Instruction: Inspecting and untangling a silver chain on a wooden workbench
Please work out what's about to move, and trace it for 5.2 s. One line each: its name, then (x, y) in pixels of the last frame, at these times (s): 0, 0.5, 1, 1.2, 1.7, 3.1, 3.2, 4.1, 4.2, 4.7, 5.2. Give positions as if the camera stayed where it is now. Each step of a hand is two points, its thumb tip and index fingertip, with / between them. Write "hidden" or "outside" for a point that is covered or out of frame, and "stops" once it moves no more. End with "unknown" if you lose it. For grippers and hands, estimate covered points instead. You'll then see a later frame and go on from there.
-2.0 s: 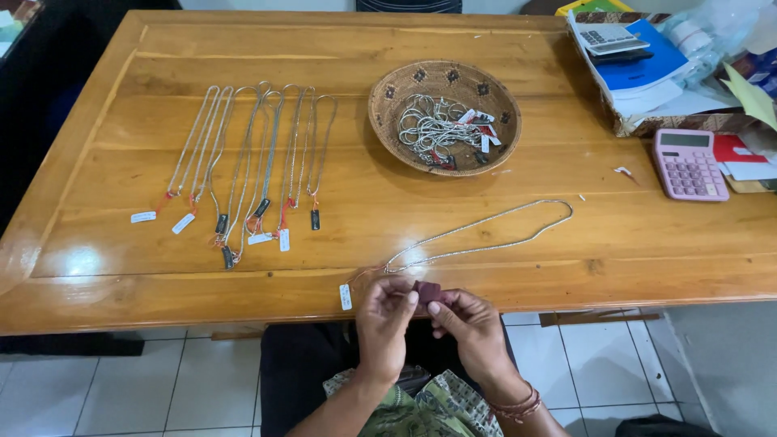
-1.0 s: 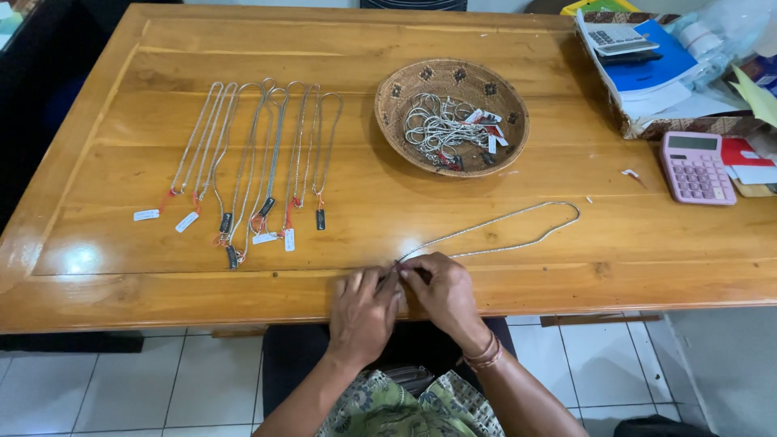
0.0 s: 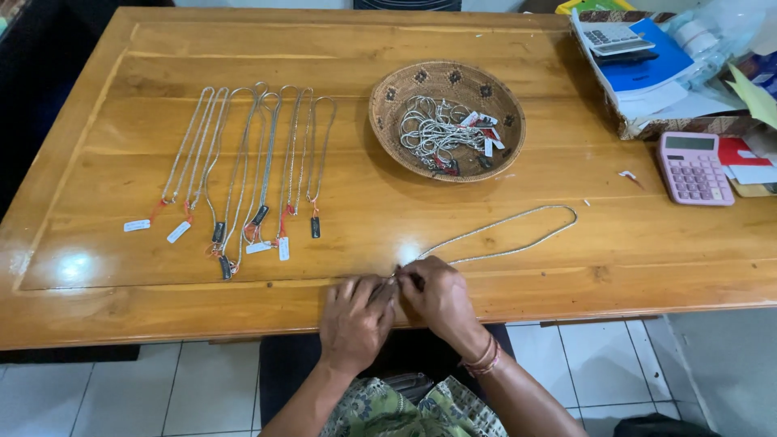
small maroon polishing cloth: (406, 276) (408, 262) (421, 257) (435, 250) (441, 258) (463, 246) (465, 245) (431, 264) (463, 252) (480, 246) (500, 240)
left hand: (394, 301)/(394, 283) (393, 301)/(396, 281) (395, 301)/(397, 280) (398, 295)/(397, 283) (394, 285)/(390, 285) (390, 284)/(385, 289) (390, 286)/(386, 288) (403, 283)/(403, 289) (404, 281)/(404, 287) (406, 283)/(402, 290) (398, 286)/(397, 288)
right hand: (401, 279)/(402, 273) (402, 258)/(404, 268) (426, 262)/(418, 258) (436, 254)/(431, 255) (440, 268)/(438, 259) (462, 253)/(462, 248) (464, 251)/(464, 246) (432, 269)/(431, 264) (460, 258)/(461, 253) (478, 249)/(476, 247) (501, 242)/(496, 238)

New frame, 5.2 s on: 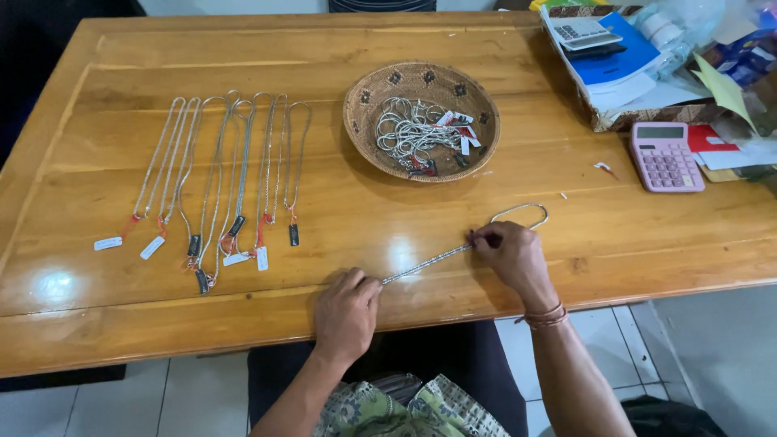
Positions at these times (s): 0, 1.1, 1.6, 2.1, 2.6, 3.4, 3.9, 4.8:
small maroon polishing cloth: (477, 239) (443, 259) (468, 249) (492, 237) (514, 225) (456, 248) (467, 244) (489, 239)
left hand: (378, 291)/(376, 293) (455, 334)/(433, 271) (453, 337)/(429, 275) (454, 336)/(429, 272) (451, 332)/(429, 272) (452, 334)/(429, 274) (455, 332)/(429, 274) (449, 312)/(426, 268)
right hand: (478, 241)/(474, 237) (444, 263)/(435, 259) (469, 255)/(461, 247) (497, 244)/(484, 234) (515, 226)/(510, 220) (453, 247)/(453, 249) (466, 245)/(465, 247) (494, 244)/(484, 235)

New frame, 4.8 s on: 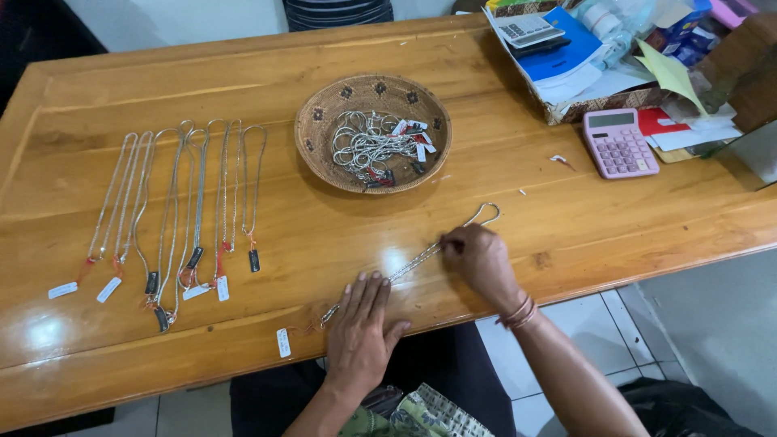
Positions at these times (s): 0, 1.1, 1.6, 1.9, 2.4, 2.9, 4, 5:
silver chain necklace with white tag: (413, 263) (407, 267) (396, 260) (394, 266) (392, 269) (392, 270) (392, 276) (381, 276)
small maroon polishing cloth: (448, 244) (489, 248) (435, 223) (411, 278) (414, 289) (415, 295) (453, 265) (457, 256)
left hand: (411, 323)/(386, 280) (440, 287)/(434, 263) (434, 298)/(417, 273) (414, 300)/(407, 294) (407, 302)/(401, 302) (402, 304)/(395, 307) (401, 307)/(396, 311) (356, 307)/(354, 312)
right hand: (453, 249)/(443, 241) (491, 251)/(490, 247) (430, 222)/(432, 220) (409, 276)/(406, 274) (421, 290)/(411, 285) (419, 296)/(410, 290) (454, 265)/(453, 265) (458, 262)/(455, 259)

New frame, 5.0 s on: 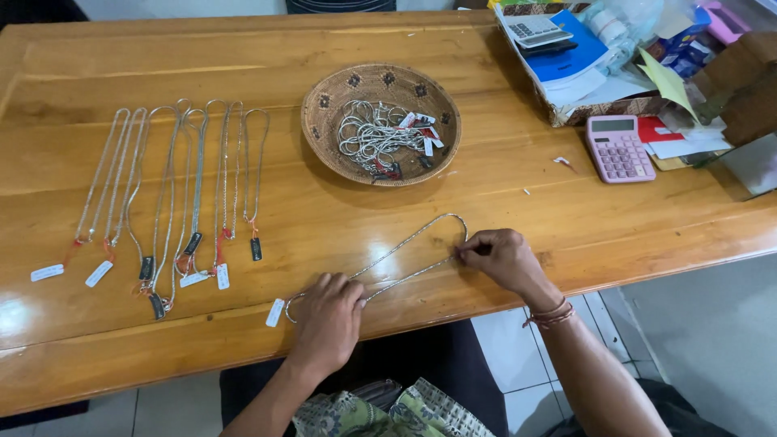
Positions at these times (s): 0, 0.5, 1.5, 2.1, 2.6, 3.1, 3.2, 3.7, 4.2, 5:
silver chain necklace with white tag: (386, 269) (381, 272) (377, 274) (377, 273) (376, 274) (374, 276) (374, 280) (374, 276) (370, 273) (367, 275)
small maroon polishing cloth: (463, 251) (424, 271) (448, 249) (463, 249) (420, 278) (426, 273) (448, 245) (456, 232) (448, 229) (447, 227)
left hand: (361, 300)/(359, 304) (427, 335)/(410, 291) (416, 348)/(403, 303) (401, 342)/(392, 308) (441, 337)/(422, 291) (430, 349)/(416, 304) (431, 348)/(416, 304) (427, 349)/(414, 308) (420, 351)/(407, 312) (418, 354)/(405, 315)
right hand: (463, 257)/(460, 254) (429, 273)/(420, 269) (441, 252)/(446, 251) (463, 248)/(461, 245) (423, 282)/(418, 273) (424, 276)/(419, 274) (445, 247)/(445, 244) (455, 234)/(453, 231) (452, 231)/(444, 230) (439, 233)/(438, 231)

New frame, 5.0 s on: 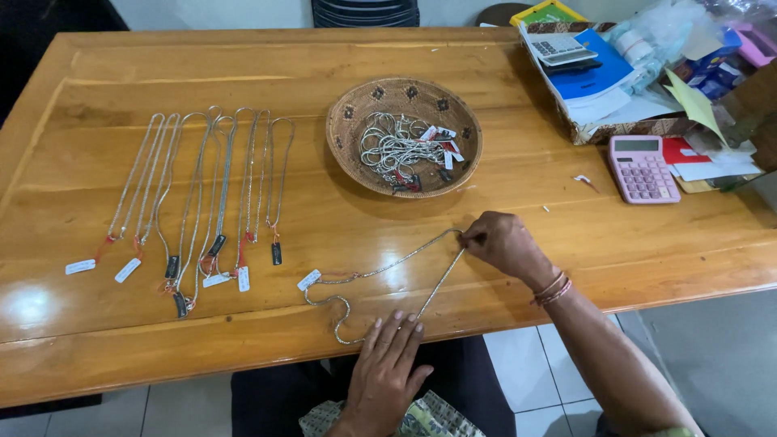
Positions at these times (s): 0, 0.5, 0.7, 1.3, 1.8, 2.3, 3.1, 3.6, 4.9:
silver chain necklace with white tag: (386, 283) (389, 282) (393, 281) (403, 274) (405, 271) (399, 271) (399, 269) (402, 269) (407, 271)
small maroon polishing cloth: (467, 239) (454, 265) (395, 306) (442, 282) (418, 246) (405, 245) (390, 250) (381, 255) (420, 242)
left hand: (434, 365)/(423, 326) (434, 362)/(428, 322) (376, 309)/(379, 287) (347, 309)/(339, 287) (342, 283)/(343, 267) (353, 281)/(347, 275) (349, 281)/(344, 280) (350, 282)/(343, 281) (361, 280)/(358, 272)
right hand: (459, 245)/(459, 243) (448, 264)/(449, 260) (402, 310)/(394, 303) (445, 286)/(440, 279) (420, 249)/(414, 246) (406, 250)/(402, 244) (391, 256)/(390, 252) (383, 260)/(382, 255) (412, 249)/(411, 240)

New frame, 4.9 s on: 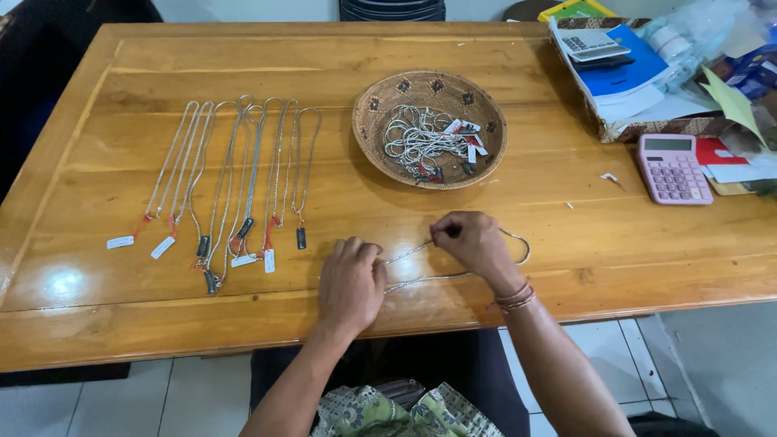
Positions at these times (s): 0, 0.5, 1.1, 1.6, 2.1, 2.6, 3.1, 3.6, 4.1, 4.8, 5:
silver chain necklace with white tag: (427, 260) (430, 258) (422, 261) (421, 259) (422, 266) (418, 267) (418, 268) (418, 268) (413, 272) (408, 271) (405, 272)
small maroon polishing cloth: (441, 232) (469, 219) (413, 236) (441, 253) (413, 247) (397, 253) (401, 249) (422, 247) (420, 250) (473, 237) (421, 247)
left hand: (382, 266)/(379, 258) (389, 261)/(382, 258) (366, 272)/(358, 272) (385, 254)/(381, 245) (379, 261)/(375, 263) (375, 268)/(368, 264) (369, 266)/(365, 266) (411, 259)/(407, 251) (391, 258)/(388, 253) (373, 266)/(374, 255) (370, 261)/(370, 254)
right hand: (433, 238)/(432, 229) (467, 226)/(465, 222) (413, 241)/(410, 236) (442, 257)/(438, 249) (412, 249)/(407, 242) (397, 257)/(391, 252) (403, 253)/(399, 249) (420, 250)/(418, 243) (418, 254)/(416, 248) (474, 237)/(474, 236) (421, 249)/(420, 245)

